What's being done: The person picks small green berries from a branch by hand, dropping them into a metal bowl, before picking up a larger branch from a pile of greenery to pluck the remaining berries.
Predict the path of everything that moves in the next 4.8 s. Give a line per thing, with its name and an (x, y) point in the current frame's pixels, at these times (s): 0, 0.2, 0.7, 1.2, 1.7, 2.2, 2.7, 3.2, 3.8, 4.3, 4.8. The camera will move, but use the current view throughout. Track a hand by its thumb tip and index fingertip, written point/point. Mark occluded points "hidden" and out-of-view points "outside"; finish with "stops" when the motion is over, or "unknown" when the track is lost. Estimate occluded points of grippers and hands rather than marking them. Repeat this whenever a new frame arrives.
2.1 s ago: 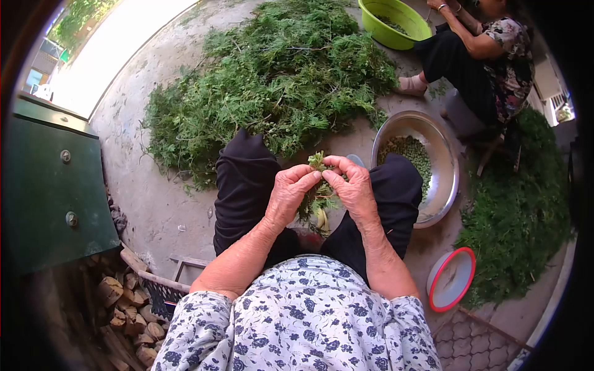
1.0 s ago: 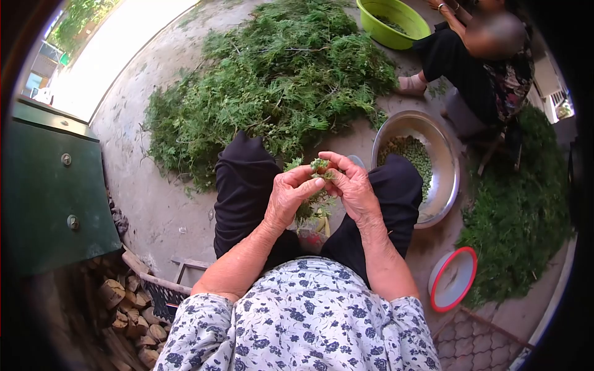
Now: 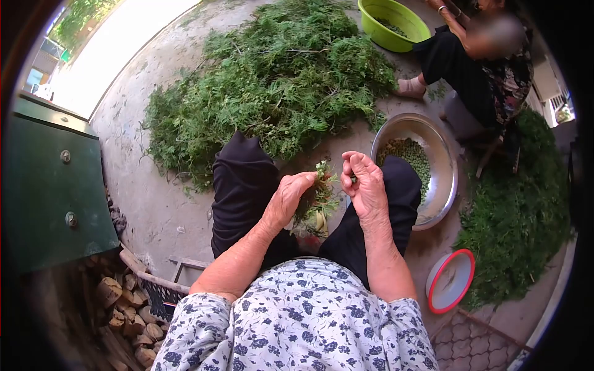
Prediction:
green cypress branch with berries: (316, 198) (315, 201) (310, 200) (311, 202) (313, 206) (314, 207) (311, 205) (308, 184) (313, 189) (326, 192) (339, 179)
left hand: (317, 185)/(319, 176) (321, 185)/(322, 184) (317, 182)/(309, 183) (319, 183)/(316, 181) (320, 186)/(317, 183) (322, 186)/(321, 183) (320, 185)/(318, 181) (293, 159)/(297, 161) (291, 154)/(293, 169) (317, 188)/(317, 206) (315, 182)/(314, 163)
right hand: (355, 156)/(347, 157) (352, 157)/(344, 159) (318, 183)/(324, 167) (317, 176)/(327, 167) (358, 156)/(348, 165) (329, 173)/(327, 176) (323, 177)/(321, 176) (453, 160)/(448, 151) (458, 177)/(458, 168) (334, 179)/(331, 187) (340, 173)/(339, 171)

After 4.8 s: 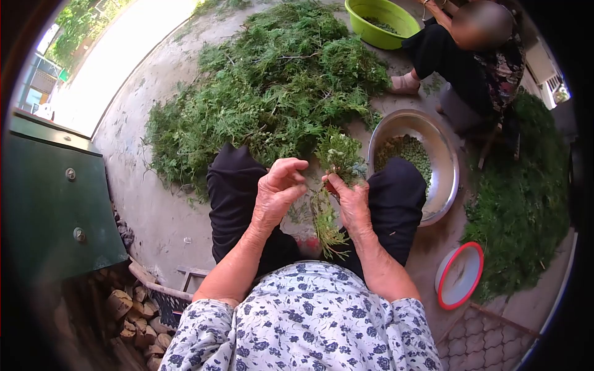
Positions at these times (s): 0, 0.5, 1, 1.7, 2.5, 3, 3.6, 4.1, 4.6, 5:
green cypress branch with berries: (332, 181) (324, 189) (320, 203) (314, 210) (313, 211) (312, 209) (312, 209) (313, 209) (314, 207) (314, 185)
left hand: (307, 185)/(305, 167) (317, 188)/(319, 176) (298, 171)/(306, 171) (307, 184)/(310, 184) (304, 182)/(308, 188) (310, 191)/(305, 195) (309, 184)/(303, 194) (305, 186)/(309, 192) (297, 182)/(303, 188) (312, 195)/(311, 199)
right hand: (332, 174)/(331, 172) (322, 176)/(321, 174) (332, 189)/(334, 189) (318, 182)/(312, 174) (312, 183)/(312, 166) (309, 184)/(312, 176) (317, 176)/(310, 174) (342, 162)/(331, 162) (451, 171)/(455, 167) (322, 180)/(320, 177)

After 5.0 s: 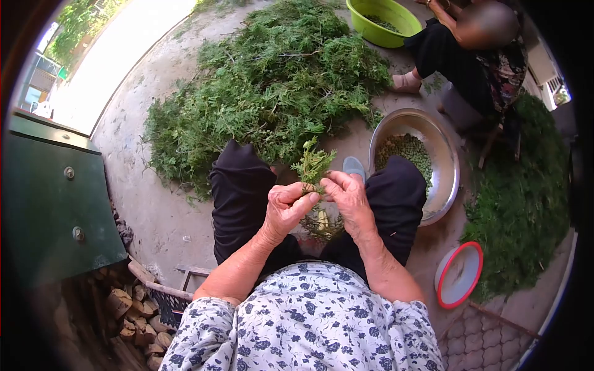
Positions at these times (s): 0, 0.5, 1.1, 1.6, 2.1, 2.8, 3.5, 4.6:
green cypress branch with berries: (316, 185) (317, 184) (307, 183) (303, 182) (307, 199) (312, 210) stops
left hand: (314, 196)/(313, 199) (316, 199)/(315, 190) (303, 174)/(302, 166) (294, 175)/(295, 181) (304, 177)/(308, 177) (313, 182)/(309, 185) (306, 178)/(307, 184) (312, 183)/(313, 182)
right hand: (325, 180)/(322, 176) (312, 185)/(309, 181) (306, 201)/(302, 184) (295, 212)/(289, 197) (314, 177)/(318, 164) (319, 174)/(319, 174) (311, 186)/(313, 174) (319, 176)/(321, 174)

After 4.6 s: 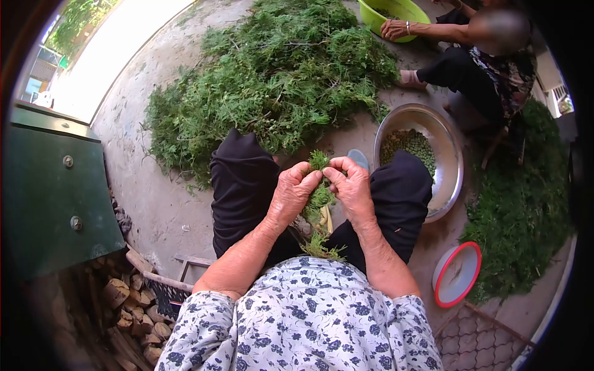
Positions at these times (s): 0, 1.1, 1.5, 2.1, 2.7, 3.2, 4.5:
green cypress branch with berries: (317, 199) (313, 197) (311, 196) (307, 196) (305, 196) stops
left hand: (318, 175)/(319, 174) (315, 166)/(317, 168) (312, 164)/(311, 170) (317, 170)/(317, 170) (322, 177)/(323, 174) (309, 171)/(303, 172) (318, 170)/(316, 170)
right hand: (326, 169)/(327, 166) (323, 174)/(324, 171) (328, 171)/(329, 164) (338, 168)/(335, 164) (325, 173)/(327, 170) (351, 158)/(347, 155) (331, 168)/(330, 164)

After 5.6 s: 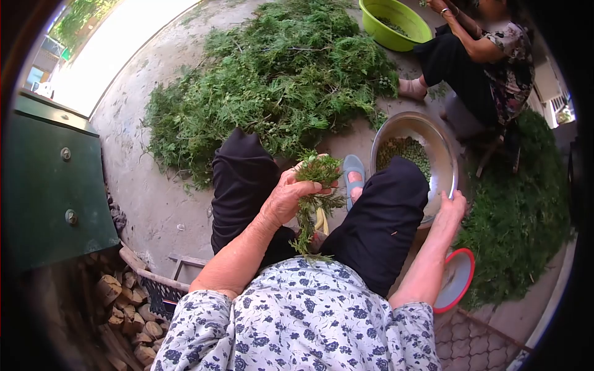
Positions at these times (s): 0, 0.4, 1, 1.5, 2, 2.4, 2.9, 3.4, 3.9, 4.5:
left hand: (320, 182)/(330, 162) (320, 184)/(327, 170) (310, 175)/(321, 165) (312, 174)/(315, 172) (315, 176)/(315, 177) (316, 180)/(313, 181) (317, 176)/(319, 175) (319, 178)/(321, 176) (316, 184)/(321, 175) (316, 184)/(323, 170)
right hand: (450, 191)/(456, 189) (333, 175)/(335, 155) (330, 177)/(333, 171) (325, 178)/(327, 175) (323, 179)/(323, 169) (322, 183)/(322, 178) (323, 176)/(323, 165) (344, 163)/(341, 160) (322, 179)/(321, 173) (341, 168)/(336, 163)

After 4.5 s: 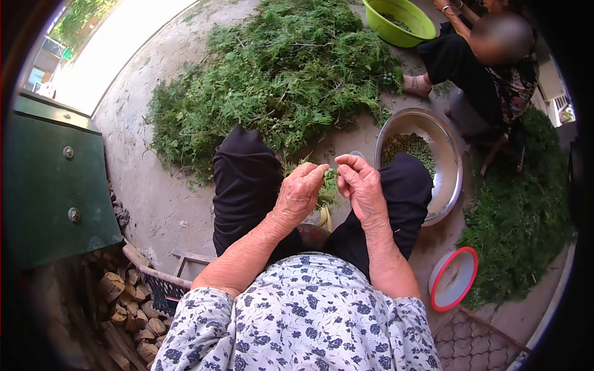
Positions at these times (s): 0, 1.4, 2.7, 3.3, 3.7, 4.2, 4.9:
green cypress branch with berries: (320, 190) (321, 187) (313, 179) (337, 177) (332, 176) (322, 167) (319, 189)
left hand: (320, 181)/(327, 167) (317, 172)/(322, 165) (265, 142)/(289, 146) (299, 139)/(294, 128) (314, 159)/(310, 161) (305, 149)/(309, 151) (324, 172)/(320, 176)
right hand: (345, 165)/(340, 160) (348, 162)/(342, 163) (326, 179)/(326, 183) (342, 172)/(345, 175) (341, 172)/(345, 171) (317, 225)/(314, 224) (324, 167)/(325, 159)

